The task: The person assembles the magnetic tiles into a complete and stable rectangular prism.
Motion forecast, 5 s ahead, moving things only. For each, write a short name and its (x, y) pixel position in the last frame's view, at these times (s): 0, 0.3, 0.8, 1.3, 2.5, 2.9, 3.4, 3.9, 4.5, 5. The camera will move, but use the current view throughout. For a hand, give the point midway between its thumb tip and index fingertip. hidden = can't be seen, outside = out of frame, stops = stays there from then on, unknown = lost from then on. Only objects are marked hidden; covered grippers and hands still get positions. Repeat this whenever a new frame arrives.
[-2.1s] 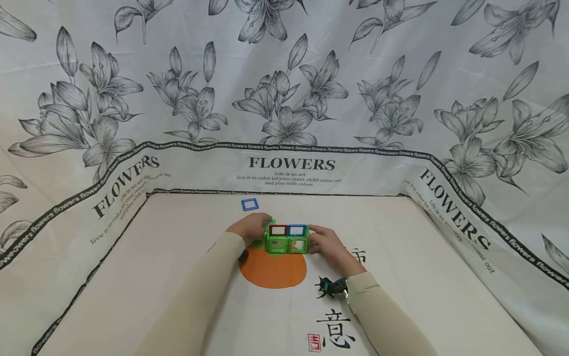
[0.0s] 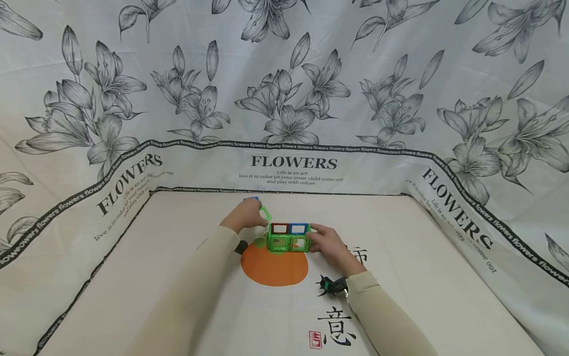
green square magnetic tile: (264, 214) (270, 213) (282, 218) (290, 223) (298, 227) stops
left hand: (273, 217) (280, 216) (293, 221) (299, 226) (309, 229) stops

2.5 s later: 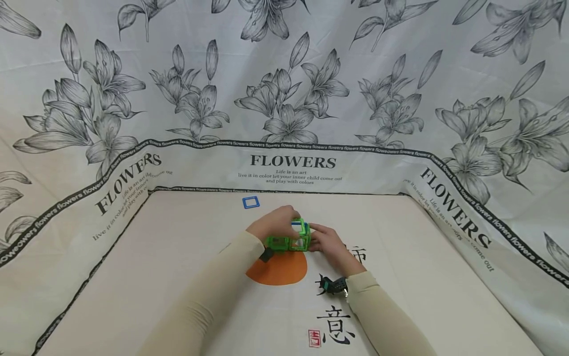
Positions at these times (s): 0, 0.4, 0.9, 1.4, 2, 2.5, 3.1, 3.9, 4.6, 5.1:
left hand: (308, 228) (311, 228) (312, 229) (313, 230) (313, 227) (311, 226) (302, 218) (280, 205) (267, 205) (267, 203)

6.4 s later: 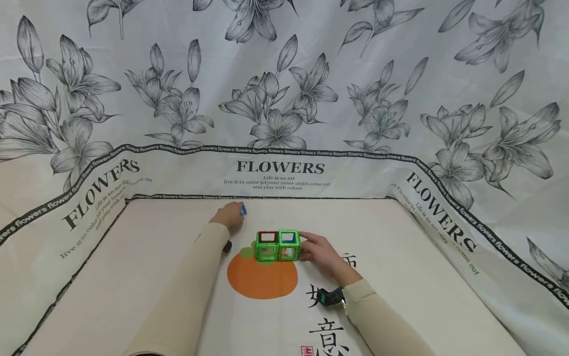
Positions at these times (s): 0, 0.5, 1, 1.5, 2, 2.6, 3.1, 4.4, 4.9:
blue square magnetic tile: (242, 211) (242, 216) (239, 221) (234, 223) (236, 225) (236, 227) (240, 227) (255, 232) (261, 233)
left hand: (252, 210) (250, 216) (246, 222) (242, 226) (245, 227) (248, 227) (252, 228) (268, 232) (273, 234)

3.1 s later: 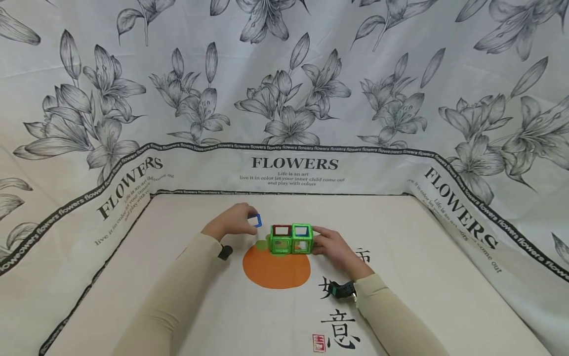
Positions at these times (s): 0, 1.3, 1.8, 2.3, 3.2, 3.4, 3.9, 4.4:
blue square magnetic tile: (254, 221) (268, 225) (274, 227) (279, 229) stops
left hand: (266, 222) (281, 226) (286, 228) (292, 230) (295, 233) (295, 233) (294, 233) (291, 230)

